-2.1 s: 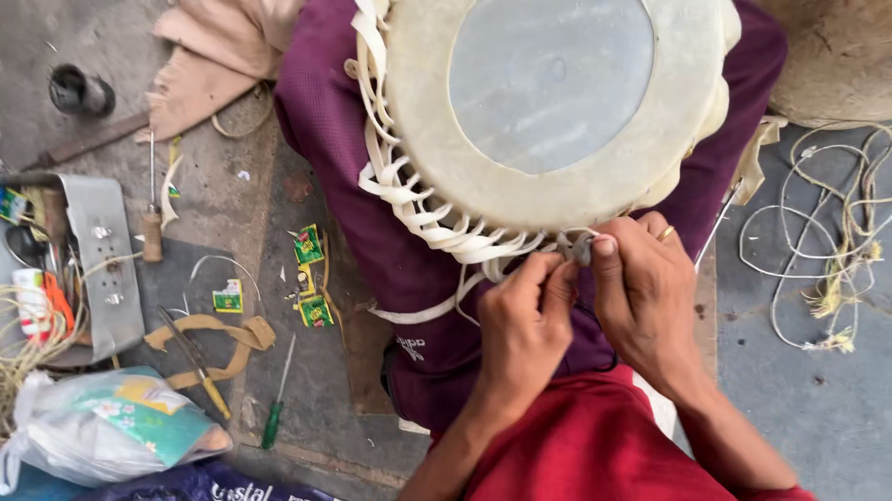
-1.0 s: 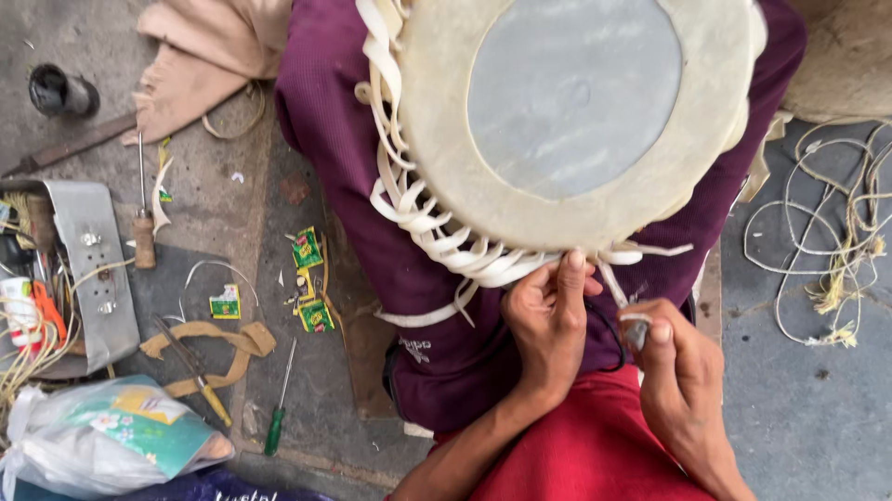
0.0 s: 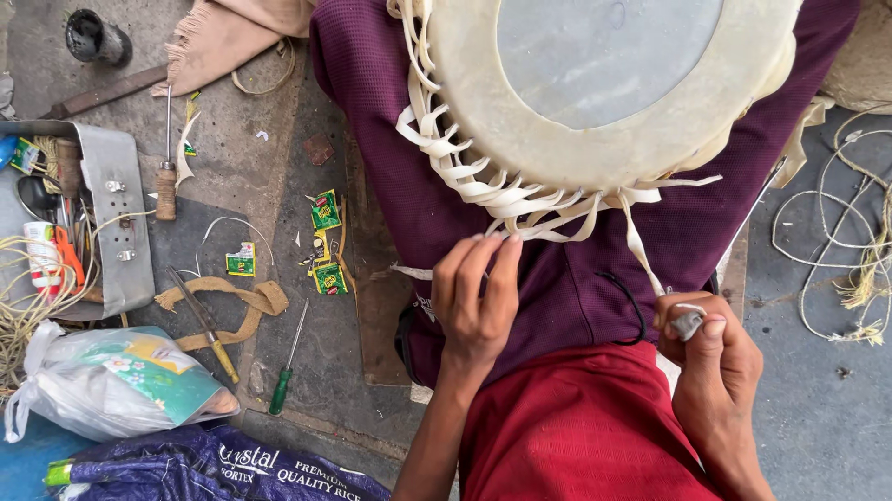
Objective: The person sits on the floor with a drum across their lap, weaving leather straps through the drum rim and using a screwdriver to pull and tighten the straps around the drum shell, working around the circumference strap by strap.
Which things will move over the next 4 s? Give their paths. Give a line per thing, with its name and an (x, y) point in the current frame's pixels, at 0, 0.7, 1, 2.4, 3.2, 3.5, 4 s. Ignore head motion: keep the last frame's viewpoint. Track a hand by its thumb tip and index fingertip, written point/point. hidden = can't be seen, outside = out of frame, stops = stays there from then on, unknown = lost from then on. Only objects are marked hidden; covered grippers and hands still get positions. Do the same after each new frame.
small grey rag: (686, 323) (669, 321) (661, 325) (665, 247) (671, 226) (672, 230) (654, 216)
cream leather lacing straps: (585, 227) (596, 241) (575, 228) (564, 214) (570, 170) (579, 167) (569, 171)
left hand: (515, 246)/(517, 236) (545, 250)/(551, 242) (531, 275)/(524, 243) (510, 211)/(487, 186) (516, 164)/(521, 147) (514, 174)/(496, 152) (526, 180)/(472, 149)
right hand: (713, 315)/(668, 326) (697, 313)/(655, 319) (686, 314)/(648, 321) (625, 241)/(642, 230) (638, 199)/(638, 199) (640, 208)/(634, 211) (629, 195)/(634, 188)

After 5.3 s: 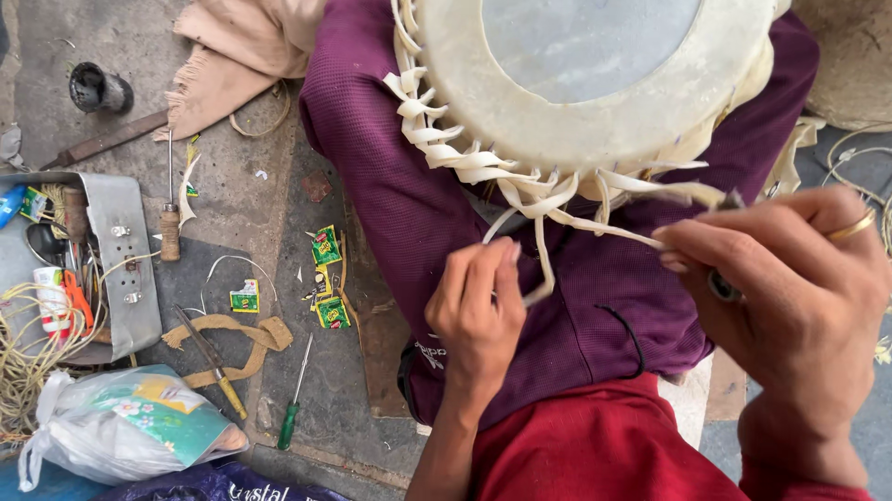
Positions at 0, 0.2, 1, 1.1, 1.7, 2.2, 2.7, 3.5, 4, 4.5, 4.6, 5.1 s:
steel drum with cream hide head: (590, 58) (590, 58) (590, 58) (590, 58) (590, 58) (590, 58) (590, 58) (590, 58) (590, 58) (598, 49) (596, 49) (596, 37)
small grey rag: (723, 285) (695, 324) hidden hidden hidden hidden hidden hidden hidden hidden hidden hidden
cream leather lacing straps: (564, 220) (576, 227) (553, 255) (551, 249) (554, 243) (548, 239) (650, 226) (584, 211) (581, 219) (578, 216) (577, 216) (570, 212)
left hand: (522, 250)/(525, 240) (569, 229)/(548, 205) (558, 394)/(521, 329) (546, 382)/(508, 328) (553, 305)/(541, 286) (530, 296)/(518, 278) (614, 243)/(610, 214) (545, 251)/(538, 229) (560, 250)/(557, 233) (568, 251)/(553, 222) (561, 250)/(547, 230) (553, 234)/(533, 226)
right hand: (663, 253)/(672, 242) (629, 285)/(640, 263) (662, 201)/(625, 173) (640, 196)/(612, 181) (660, 187)/(647, 160) (635, 186)/(631, 193) (841, 353)/(825, 364) (741, 223)/(787, 212) (625, 201)/(650, 208) (631, 209)/(664, 222) (634, 215)/(677, 228) (640, 222)/(664, 231)

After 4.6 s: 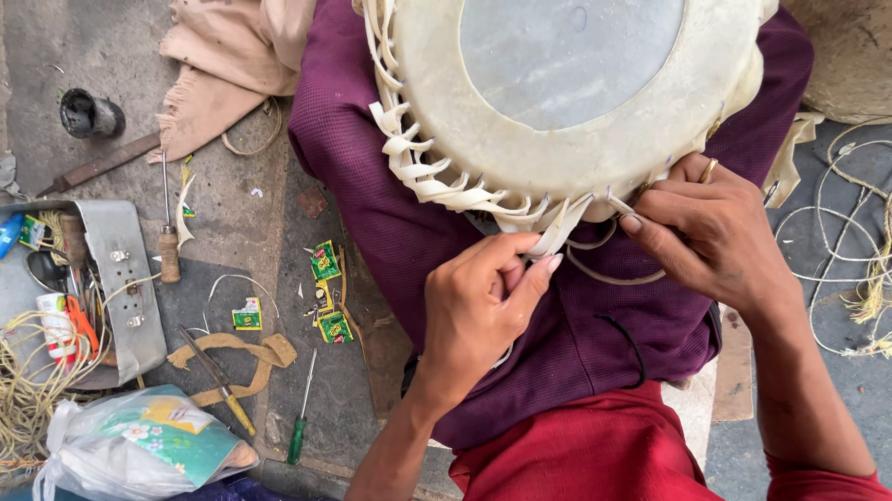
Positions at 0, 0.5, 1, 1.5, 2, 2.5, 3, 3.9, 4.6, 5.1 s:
steel drum with cream hide head: (571, 70) (573, 54) (593, 23) outside outside (522, 28) (522, 26) (522, 26) outside outside
long awl with dark wooden handle: (769, 198) (769, 198) (769, 198) (769, 198) (769, 198) (769, 198) (769, 198) (701, 325) (653, 276) (694, 170)
small grey rag: hidden hidden hidden hidden hidden hidden (568, 300) (769, 336) stops
cream leather lacing straps: (567, 227) (559, 223) (544, 237) (505, 160) (525, 194) (485, 208) (468, 226) (576, 120) (500, 176) (477, 191)
left hand: (552, 263)/(537, 243) (542, 248)/(522, 242) (536, 269)/(511, 258) (462, 157)/(431, 138) (492, 225)/(511, 234) (436, 302)/(446, 317) (465, 355)/(446, 328) (553, 142)/(506, 113) (511, 85)/(482, 96) (490, 89)/(462, 104)
right hand: (625, 223)/(668, 234) (632, 229)/(656, 237) (613, 244)/(630, 243) (589, 211)/(597, 201) (580, 283)/(576, 279) (672, 218)/(663, 222) (553, 305)/(551, 286) (674, 325)/(702, 325) (647, 295)/(678, 258) (687, 187)/(720, 158)

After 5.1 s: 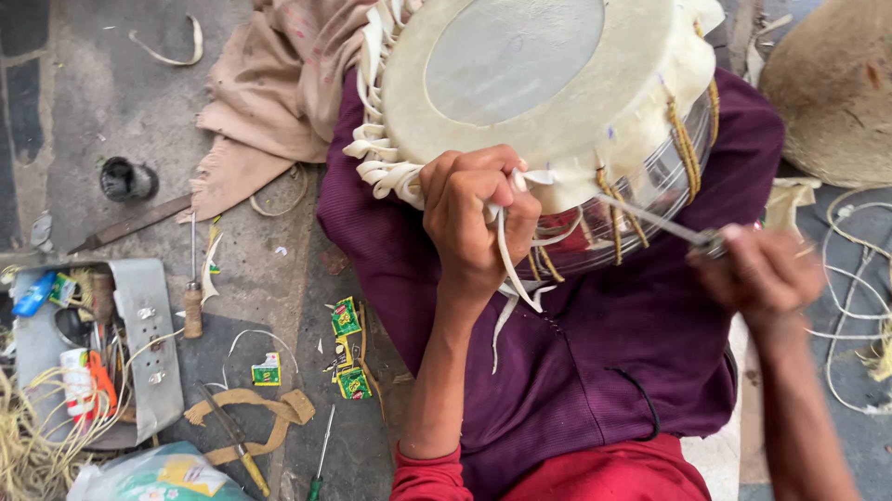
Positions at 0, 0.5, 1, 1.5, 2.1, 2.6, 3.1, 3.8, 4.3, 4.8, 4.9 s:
steel drum with cream hide head: (541, 100) (533, 77) (546, 81) (561, 92) (604, 108) (608, 124) (577, 86) (595, 130) (599, 139) (609, 143) (609, 143)
long awl with dark wooden handle: (708, 244) (662, 289) (649, 298) (696, 205) (691, 214) (744, 252) (656, 253) (722, 258) (719, 256) (726, 273) (726, 273)
cream leather lacing straps: (511, 271) (505, 263) (517, 248) (526, 204) (519, 175) (614, 301) (583, 236) (629, 282) (631, 287) (581, 329) (584, 325)
left hand: (520, 178)/(497, 195) (501, 178)/(485, 187) (559, 177)/(530, 150) (542, 113)/(535, 73) (562, 85)/(548, 48) (678, 222)/(678, 212) (554, 222)/(518, 227) (578, 292)/(556, 292) (656, 321)/(633, 326) (563, 400)/(552, 415) (562, 460)/(537, 466)
right hand: (698, 248)/(728, 224) (654, 308)/(662, 268) (685, 342)/(650, 264) outside/(759, 230) outside/(821, 251) (731, 295)/(791, 278) (665, 301)/(703, 287) (750, 280)/(765, 266) (750, 284)/(763, 263) (572, 412)/(585, 373) (565, 464)/(572, 400)

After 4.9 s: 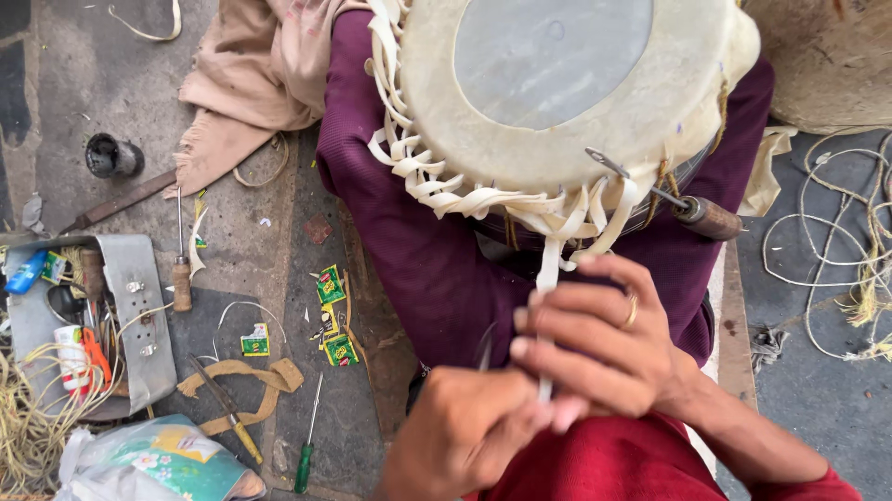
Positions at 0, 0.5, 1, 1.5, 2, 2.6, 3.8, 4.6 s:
cream leather lacing straps: (552, 264) (582, 255) (583, 259) (554, 251) (583, 249) (582, 235) (568, 230) (579, 241)
left hand: (531, 397)/(508, 405) (525, 406)/(518, 400) (535, 370)/(521, 371) (548, 364)/(533, 364) (565, 329)/(542, 334) (502, 215)/(497, 228) (553, 173)/(589, 142) (552, 153)/(558, 137)
right hand: (532, 396)/(537, 333) (553, 406)/(542, 349) (563, 392)/(524, 296) (566, 390)/(519, 297) (589, 335)/(579, 313) (619, 202)/(642, 198) (597, 175)/(607, 175) (599, 206)/(620, 176)

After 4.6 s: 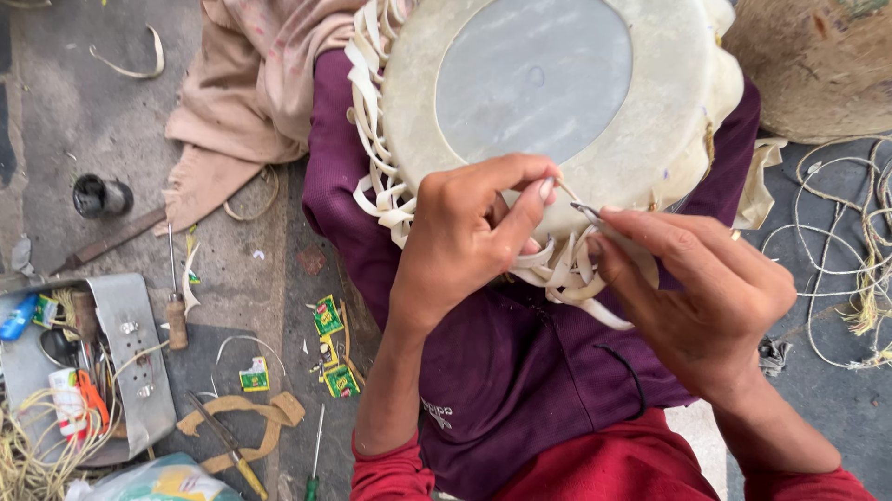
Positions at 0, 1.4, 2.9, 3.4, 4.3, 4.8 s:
steel drum with cream hide head: (546, 109) (510, 60) (524, 77) (508, 67) (531, 45) (545, 85)
long awl with dark wooden handle: (602, 223) (578, 317) (456, 379) (580, 282) (644, 259) (667, 222)
cream leather lacing straps: (578, 278) (466, 174) (522, 218) (450, 213) (546, 213) (499, 226)
left hand: (546, 191)/(552, 174) (471, 117)/(459, 82) (527, 175)/(537, 118) (461, 156)/(494, 99) (558, 145)/(549, 96) (412, 252)/(415, 258)
right hand: (597, 242)/(617, 214) (563, 352)/(574, 324) (463, 438)/(425, 386) (568, 319)/(594, 278) (647, 314)/(646, 279) (675, 273)/(664, 249)

